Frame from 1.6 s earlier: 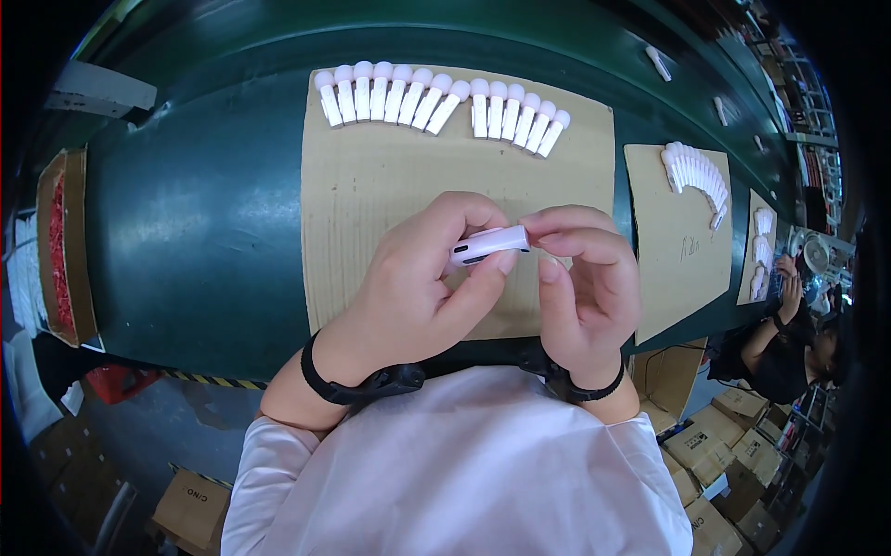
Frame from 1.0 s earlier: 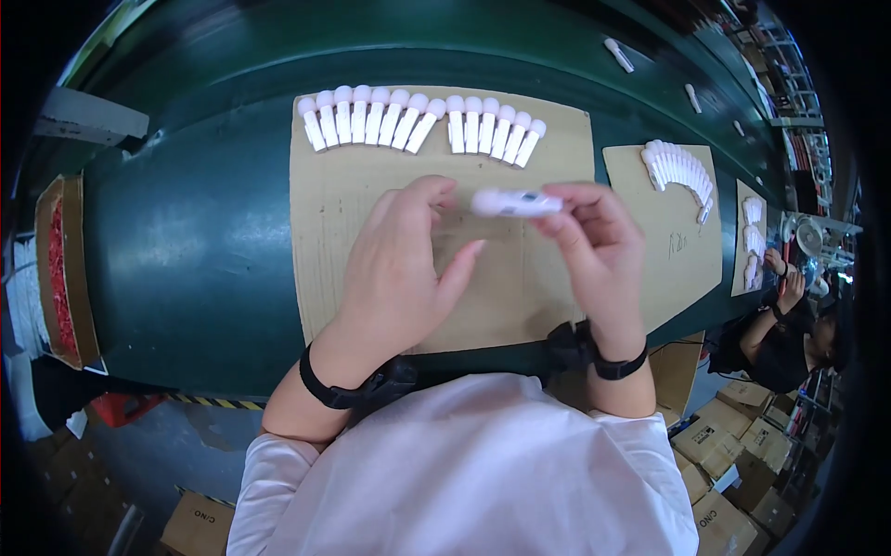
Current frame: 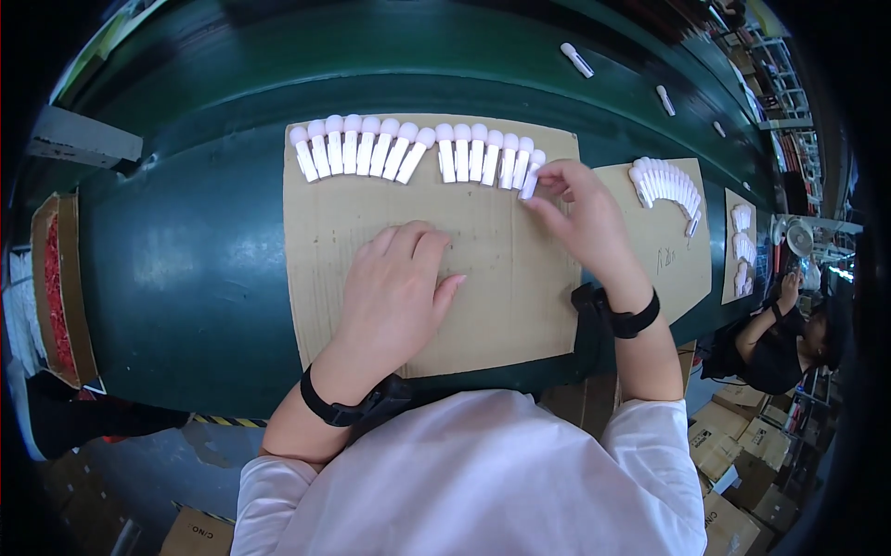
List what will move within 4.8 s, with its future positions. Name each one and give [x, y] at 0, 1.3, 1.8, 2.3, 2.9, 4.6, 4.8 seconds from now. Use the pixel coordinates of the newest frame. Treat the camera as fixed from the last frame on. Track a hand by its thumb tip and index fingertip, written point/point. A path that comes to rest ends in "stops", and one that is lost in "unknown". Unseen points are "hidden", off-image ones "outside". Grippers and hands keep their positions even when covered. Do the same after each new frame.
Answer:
white mini wand massager: [576, 60] [502, 273] [492, 294] [475, 287] [544, 181] [549, 170] [549, 170]
white mini wand massager: [665, 100] [665, 100] [665, 100] [665, 100] [665, 100] [573, 46] [559, 46]
left hand: [450, 281]/[443, 245] [469, 287]/[463, 258] [471, 305]/[466, 266] [472, 291]/[462, 224] [462, 273]/[456, 228] [493, 230]/[503, 182] [444, 245]/[449, 224]
right hand: [540, 194]/[548, 172] [510, 282]/[518, 256] [503, 302]/[523, 277] [488, 293]/[504, 260] [552, 166]/[558, 158] [547, 63]/[560, 53] [540, 63]/[551, 56]

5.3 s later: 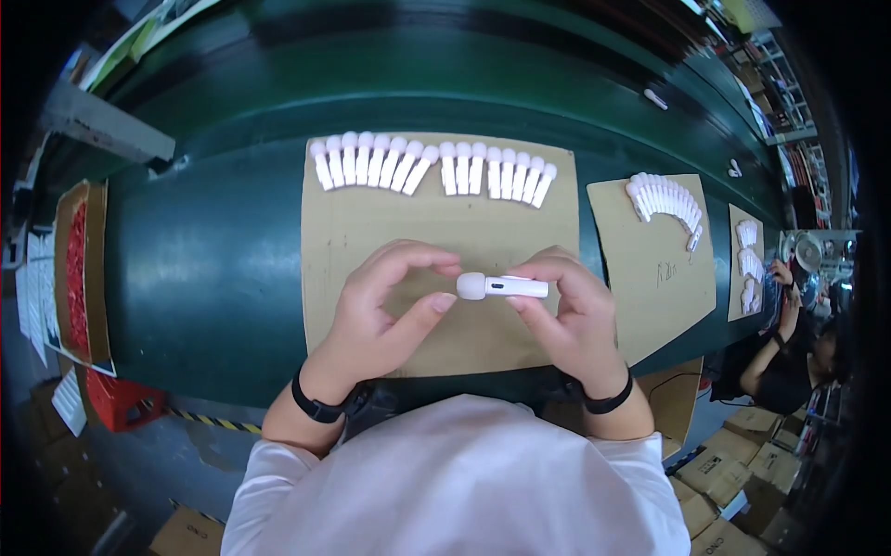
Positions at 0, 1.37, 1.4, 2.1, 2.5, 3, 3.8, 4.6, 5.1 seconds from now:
white mini wand massager: [503, 286] [455, 300] [457, 298] [446, 299] [503, 255] [554, 194] stops
white mini wand massager: [656, 99] [656, 99] [656, 99] [656, 99] [656, 99] [656, 99] [561, 59] [480, 283] [446, 285]
left hand: [444, 294]/[448, 267] [465, 317]/[464, 287] [464, 314]/[463, 284] [455, 286]/[485, 277] [469, 284]/[475, 265] [468, 288]/[470, 265] [460, 293]/[462, 267] [443, 289]/[453, 261] [448, 302]/[447, 268]
right hand: [508, 302]/[511, 274] [476, 319]/[489, 283] [478, 317]/[491, 279] [483, 269]/[476, 245] [519, 238]/[522, 216] [565, 181]/[568, 181] [565, 69]/[572, 55] [493, 288]/[500, 265] [478, 297]/[483, 268]

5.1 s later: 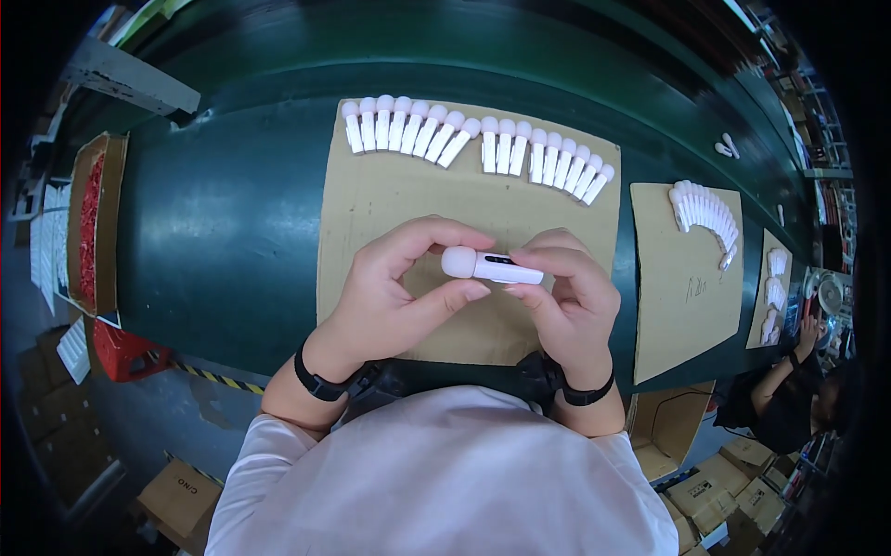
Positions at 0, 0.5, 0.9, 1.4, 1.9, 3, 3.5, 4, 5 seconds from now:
white mini wand massager: [491, 267] [505, 265] [505, 270] [469, 236] [353, 197] [347, 190] stops
white mini wand massager: [723, 149] [723, 149] [723, 149] [723, 149] [723, 149] [663, 106] [620, 141] [437, 273] [427, 289]
round white massager head cap: hidden hidden hidden hidden hidden [653, 103] [593, 136] [429, 265] [454, 288]
left hand: [475, 283]/[479, 247] [482, 293]/[490, 259] [482, 292]/[490, 262] [464, 243]/[458, 202] [351, 178]/[346, 171] [332, 169]/[325, 161] [357, 224]/[353, 207] [424, 287]/[428, 260] [440, 310]/[440, 273]
right hand: [508, 282]/[518, 252] [501, 295]/[516, 260] [505, 293]/[516, 263] [495, 283]/[505, 240] [492, 260]/[490, 230] [667, 110]/[670, 97] [614, 155]/[619, 138] [467, 285]/[471, 259] [441, 291]/[452, 261]

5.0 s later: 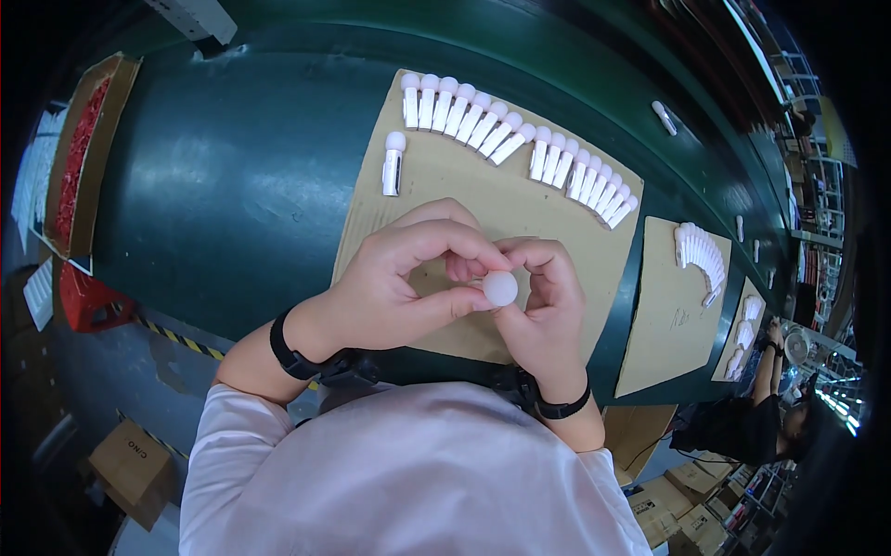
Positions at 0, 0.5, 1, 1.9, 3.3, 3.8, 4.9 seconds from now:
white mini wand massager: [500, 288] [494, 267] [490, 266] [562, 231] [573, 257] [619, 319] [669, 333]
round white massager head cap: [500, 288] [484, 266] [485, 267] [548, 219] [458, 38] hidden hidden
white mini wand massager: [664, 118] [664, 118] [664, 118] [664, 118] [664, 118] [664, 118] [501, 10]
left hand: [486, 307]/[497, 271] [470, 286]/[495, 247] [469, 276]/[493, 252] [455, 230]/[466, 200] [458, 59]/[470, 21] outside [463, 7]/outside
right hand: [477, 287]/[498, 261] [492, 275]/[510, 257] [487, 274]/[505, 254] [523, 239]/[551, 220] [544, 267]/[569, 247] [601, 330]/[617, 325] [651, 346]/[667, 336]

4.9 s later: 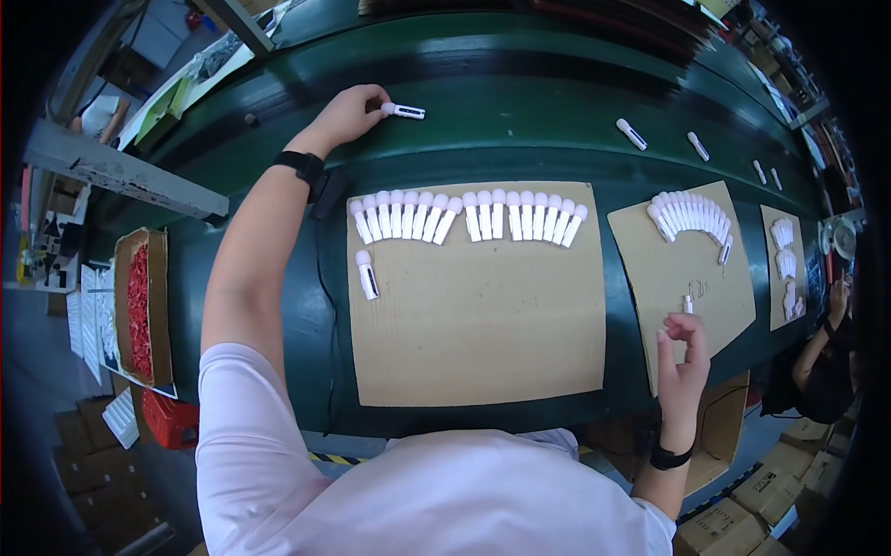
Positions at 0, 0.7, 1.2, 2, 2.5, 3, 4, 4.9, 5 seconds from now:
white mini wand massager: [404, 110] [432, 332] [430, 351] [403, 335] [355, 303] [361, 280] [370, 271] stops
white mini wand massager: [632, 133] [632, 133] [632, 133] [632, 133] [632, 133] [632, 133] [440, 179] [385, 277] [389, 274]
left hand: [385, 115]/[386, 105] [413, 343]/[409, 318] [432, 359]/[427, 331] [417, 341]/[410, 304] [377, 286]/[362, 243] [387, 296]/[372, 247] [392, 286]/[370, 251] [393, 294]/[383, 260] [392, 290]/[381, 253]
right hand: [663, 335]/[674, 319] [453, 341]/[448, 315] [455, 356]/[457, 327] [455, 342]/[461, 312] [406, 274]/[406, 262] [395, 246]/[404, 238] [465, 185]/[468, 169] [442, 287]/[443, 271] [443, 284]/[446, 269]

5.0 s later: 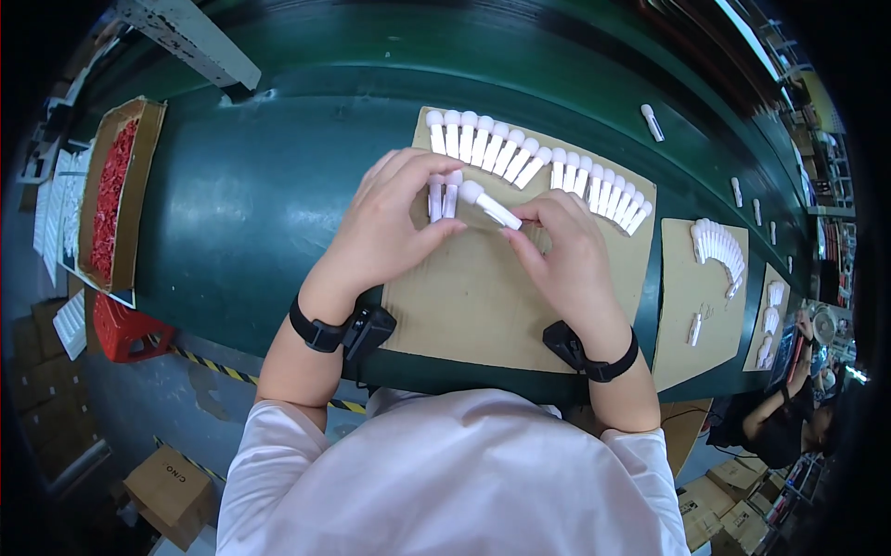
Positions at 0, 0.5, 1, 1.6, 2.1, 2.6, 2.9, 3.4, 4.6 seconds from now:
white mini wand massager: [490, 206] [466, 201] [470, 194] stops
white mini wand massager: [651, 122] [651, 122] [626, 104] [544, 189] [520, 239] [509, 210] [492, 201] stops
white mini wand massager: [737, 192] [737, 192] [737, 192] [737, 192] [737, 192] [737, 192] [737, 192] [737, 192] [526, 260]
left hand: [454, 223]/[460, 177] [444, 225]/[458, 173] [445, 219]/[453, 172] [462, 218]/[459, 194] [476, 248]/[478, 229] [458, 225]/[464, 176] [450, 231]/[467, 180] [448, 229]/[459, 179] [491, 277]/[494, 251]
right hand: [513, 233]/[524, 218] [480, 227]/[495, 213] [627, 113]/[636, 109] [562, 211]/[575, 194] [527, 270]/[540, 238] [521, 243]/[532, 234] [492, 236]/[505, 232] [617, 160]/[624, 162] [526, 280]/[538, 256]

